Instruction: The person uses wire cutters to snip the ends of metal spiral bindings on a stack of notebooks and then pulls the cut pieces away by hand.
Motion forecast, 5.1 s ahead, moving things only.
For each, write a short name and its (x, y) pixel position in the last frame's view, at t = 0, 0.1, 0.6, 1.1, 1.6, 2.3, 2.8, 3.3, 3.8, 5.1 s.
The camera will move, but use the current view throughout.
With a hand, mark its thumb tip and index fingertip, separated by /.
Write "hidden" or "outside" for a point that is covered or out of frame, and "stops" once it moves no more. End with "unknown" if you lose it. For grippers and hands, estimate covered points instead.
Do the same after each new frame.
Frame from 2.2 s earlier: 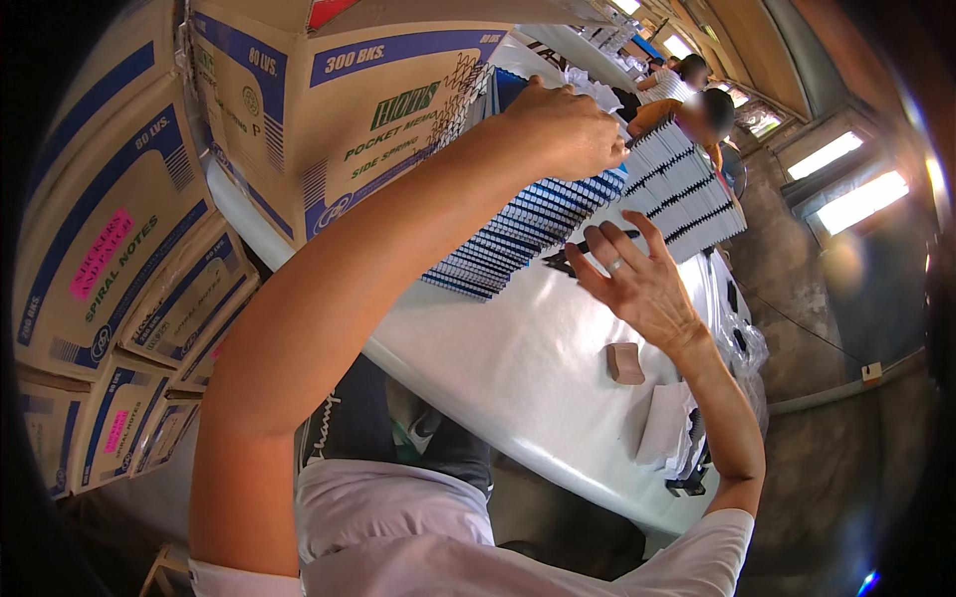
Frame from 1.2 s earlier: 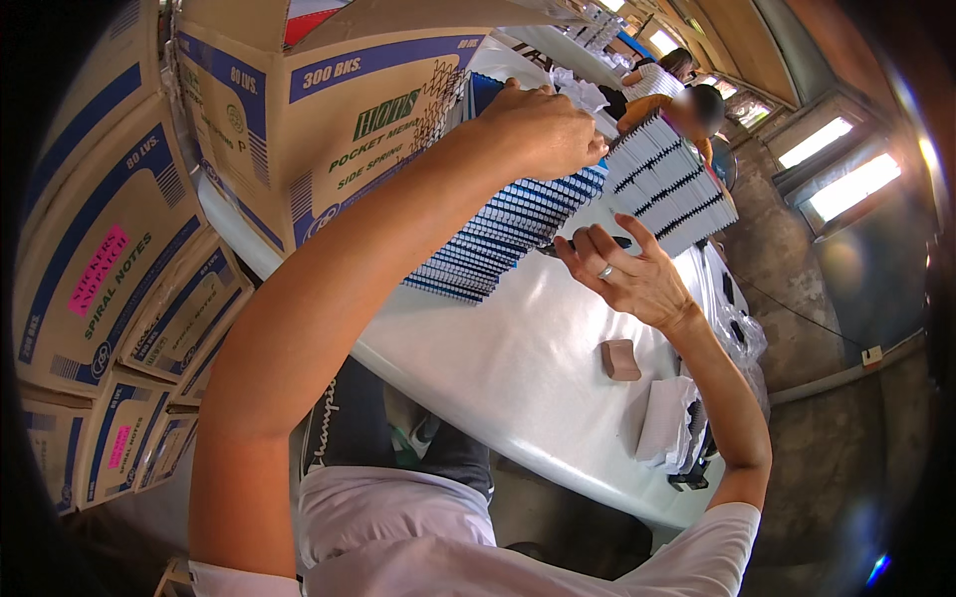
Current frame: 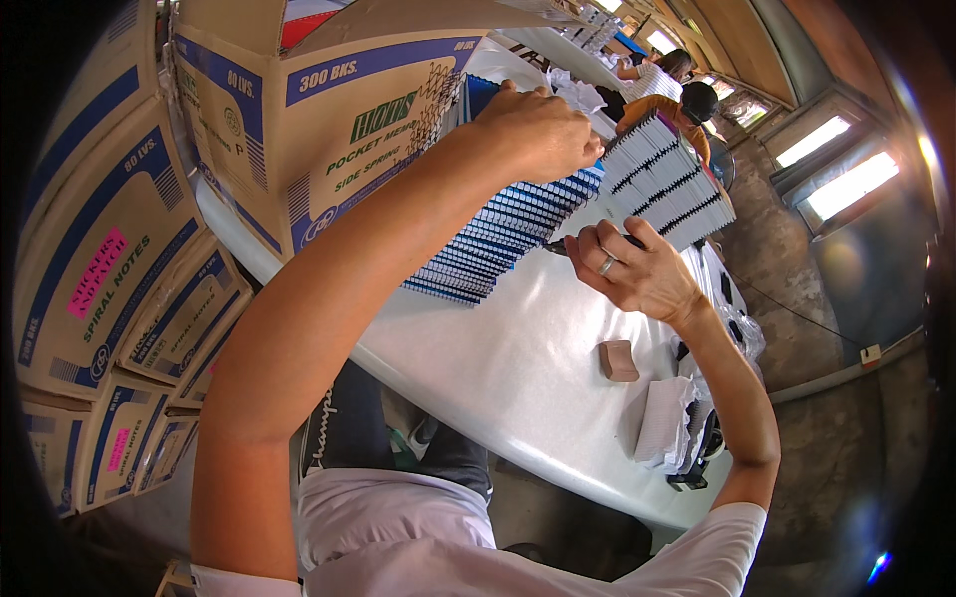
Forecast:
blue-handled wire cutters: (571, 248) (564, 250) (573, 237) (574, 229) (570, 236) (588, 226) (577, 223) (596, 213) (603, 201) (609, 203)
left hand: (601, 155)/(576, 124) (597, 154)/(574, 122) (594, 151)/(571, 123) (593, 153)/(571, 125) (594, 151)/(572, 125) (593, 148)/(570, 126) (592, 148)/(567, 126) (593, 148)/(567, 125) (592, 150)/(570, 128) (585, 144)/(566, 130)
right hand: (600, 257)/(580, 244) (596, 274)/(585, 259) (603, 249)/(589, 239) (608, 240)/(585, 226) (608, 259)/(600, 239) (620, 243)/(607, 221) (617, 254)/(607, 234) (628, 231)/(618, 219) (638, 218)/(622, 208) (641, 235)/(634, 214)

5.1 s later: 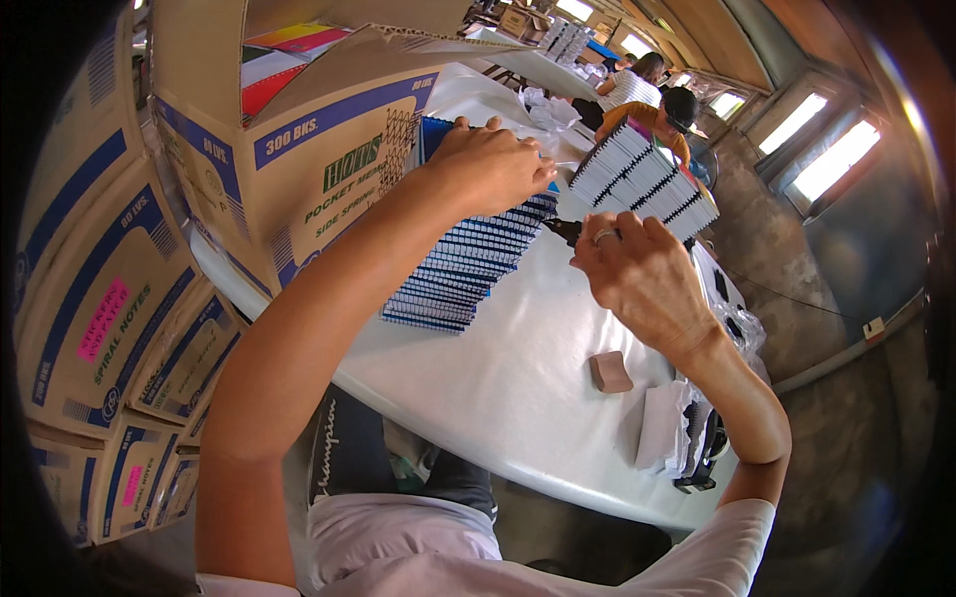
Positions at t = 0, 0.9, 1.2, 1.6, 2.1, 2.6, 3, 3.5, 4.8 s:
blue-handled wire cutters: (571, 231) (589, 205) (583, 212) (590, 293) (585, 349) (585, 349) (585, 349) (585, 349) (601, 354)
stack of blue spiral notebooks: (466, 243) (466, 243) (466, 243) (466, 243) (466, 243) (457, 230) (476, 240) (484, 235) (582, 255)
left hand: (552, 173)/(536, 160) (553, 179)/(539, 165) (553, 180)/(539, 167) (555, 183)/(543, 159) (392, 339)/(386, 324) (380, 285)/(387, 306) (424, 227)/(416, 245) (413, 191)/(410, 199) (560, 255)/(567, 232)
right hand: (613, 256)/(603, 237) (632, 209)/(611, 201) (618, 230)/(611, 224) (577, 321)/(595, 290) (504, 238)/(482, 248) (467, 268)/(455, 264) (467, 328)/(455, 332) (417, 342)/(440, 331) (563, 345)/(547, 347)

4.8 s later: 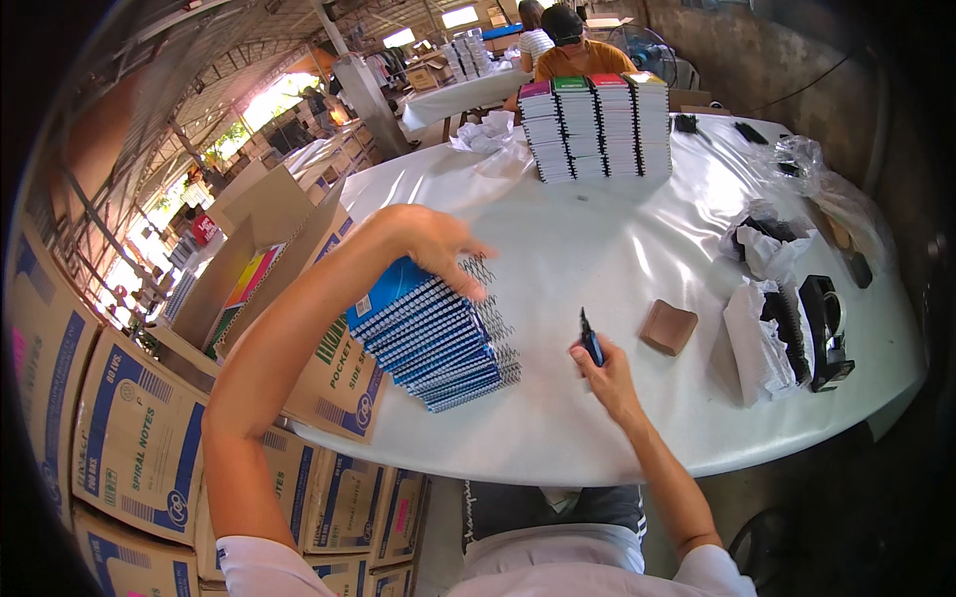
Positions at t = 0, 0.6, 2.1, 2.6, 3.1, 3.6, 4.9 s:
blue-handled wire cutters: (590, 340) (467, 317) (464, 317) (461, 326) (469, 329) (472, 336) (472, 341)
left hand: (479, 297)/(495, 261) (478, 277)/(531, 267) (471, 281)/(505, 282) (470, 283)/(505, 288) (470, 287)/(501, 292) (472, 291)/(494, 297) (482, 310)/(503, 310)
right hand: (573, 347)/(572, 353) (496, 284)/(434, 337) (494, 288)/(450, 343) (493, 297)/(450, 350) (500, 303)/(455, 353) (501, 315)/(443, 364) (497, 323)/(448, 368)

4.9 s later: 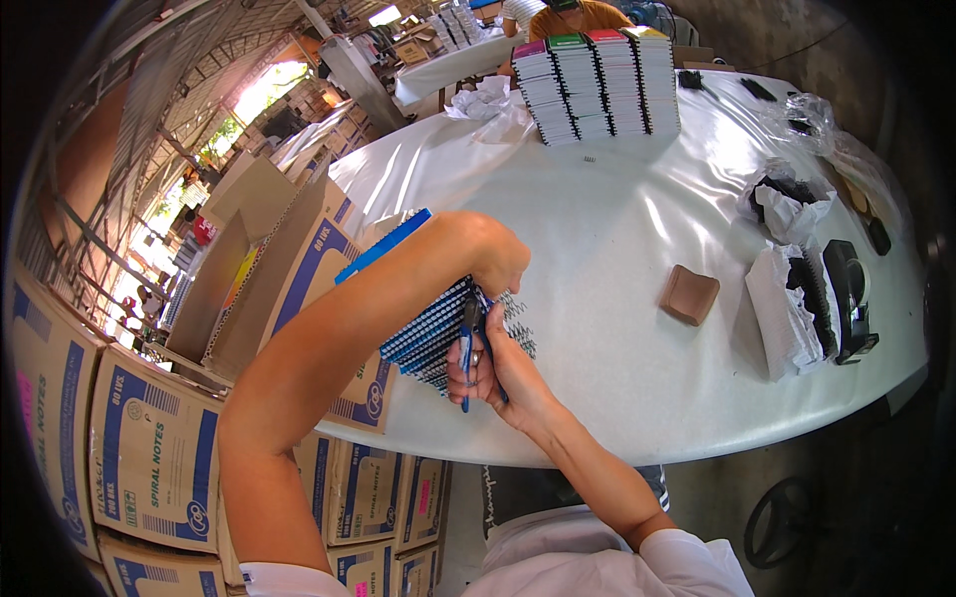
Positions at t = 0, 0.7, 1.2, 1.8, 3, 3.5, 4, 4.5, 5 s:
blue-handled wire cutters: (472, 331) (474, 336) (475, 341) (474, 346) (484, 355) (486, 360) (486, 366) (489, 369) (492, 373)
left hand: (483, 291)/(507, 288) (484, 292)/(511, 290) (491, 307)/(514, 297) (489, 306)/(514, 297) (498, 325)/(517, 305) (497, 326)/(517, 308) (496, 326)/(516, 309) (496, 317)/(515, 310) (503, 313)/(525, 316)
right hand: (501, 304)/(451, 358) (507, 307)/(453, 362) (505, 316)/(451, 368) (504, 314)/(459, 368) (511, 326)/(466, 376) (514, 330)/(472, 381) (513, 338)/(471, 387) (519, 341)/(470, 387) (521, 345)/(478, 393)

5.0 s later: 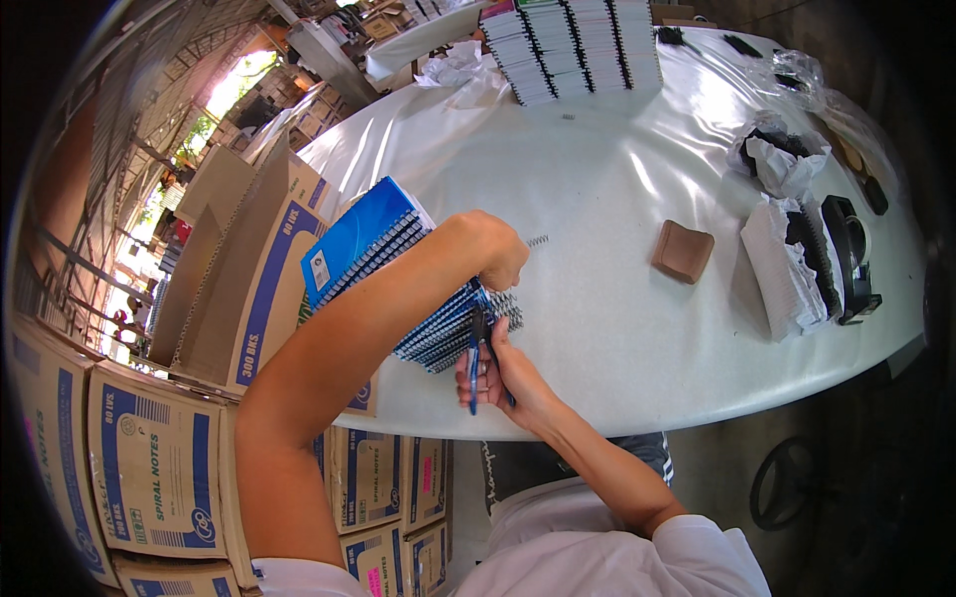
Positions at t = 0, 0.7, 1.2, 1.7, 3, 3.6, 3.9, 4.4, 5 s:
blue-handled wire cutters: (478, 345) (481, 349) (482, 351) (489, 350) (492, 357) stops
left hand: (485, 280)/(510, 282) (486, 311)/(512, 289) (485, 308)/(520, 295) (488, 306)/(522, 300) (502, 323)/(522, 307) (494, 315)/(518, 309) (490, 310)/(519, 306) unknown
right hand: (506, 314)/(465, 368) (503, 315)/(474, 370) (510, 318)/(470, 372) (515, 320)/(475, 372) (517, 326)/(482, 376) stops

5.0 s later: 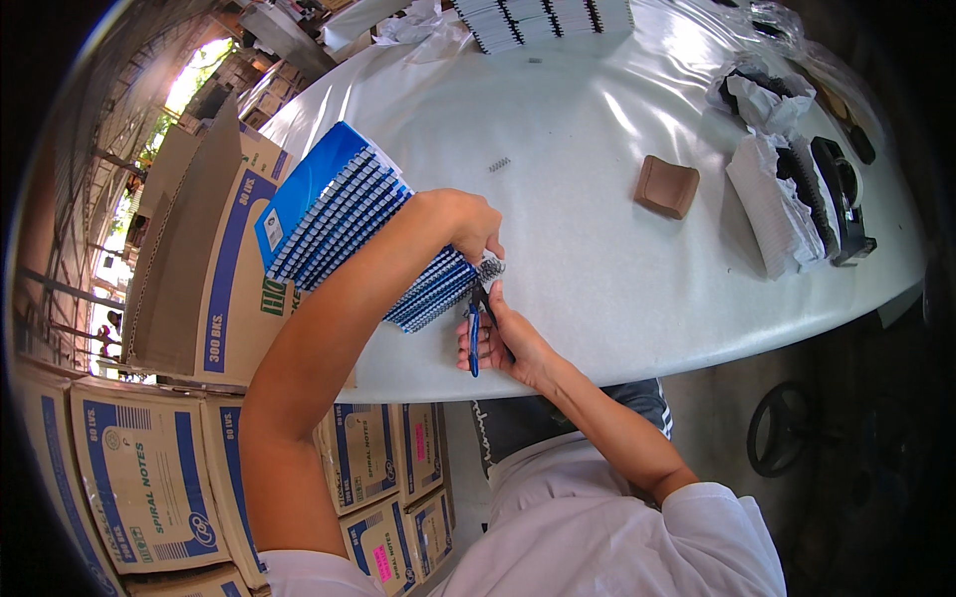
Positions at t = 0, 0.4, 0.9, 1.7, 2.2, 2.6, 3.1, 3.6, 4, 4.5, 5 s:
blue-handled wire cutters: (478, 313) (482, 316) (482, 316) (484, 319) (485, 318) (484, 317) (487, 322) (487, 319) (486, 317) (537, 279) (638, 254)
right hand: (499, 277)/(463, 332) (499, 280)/(471, 336) (502, 281)/(467, 336) (502, 280)/(470, 334) (501, 280)/(470, 334) (497, 278)/(472, 332) (503, 279)/(470, 331) (501, 278)/(471, 328) (499, 278)/(470, 325) (527, 286)/(552, 319) (575, 273)/(608, 232)

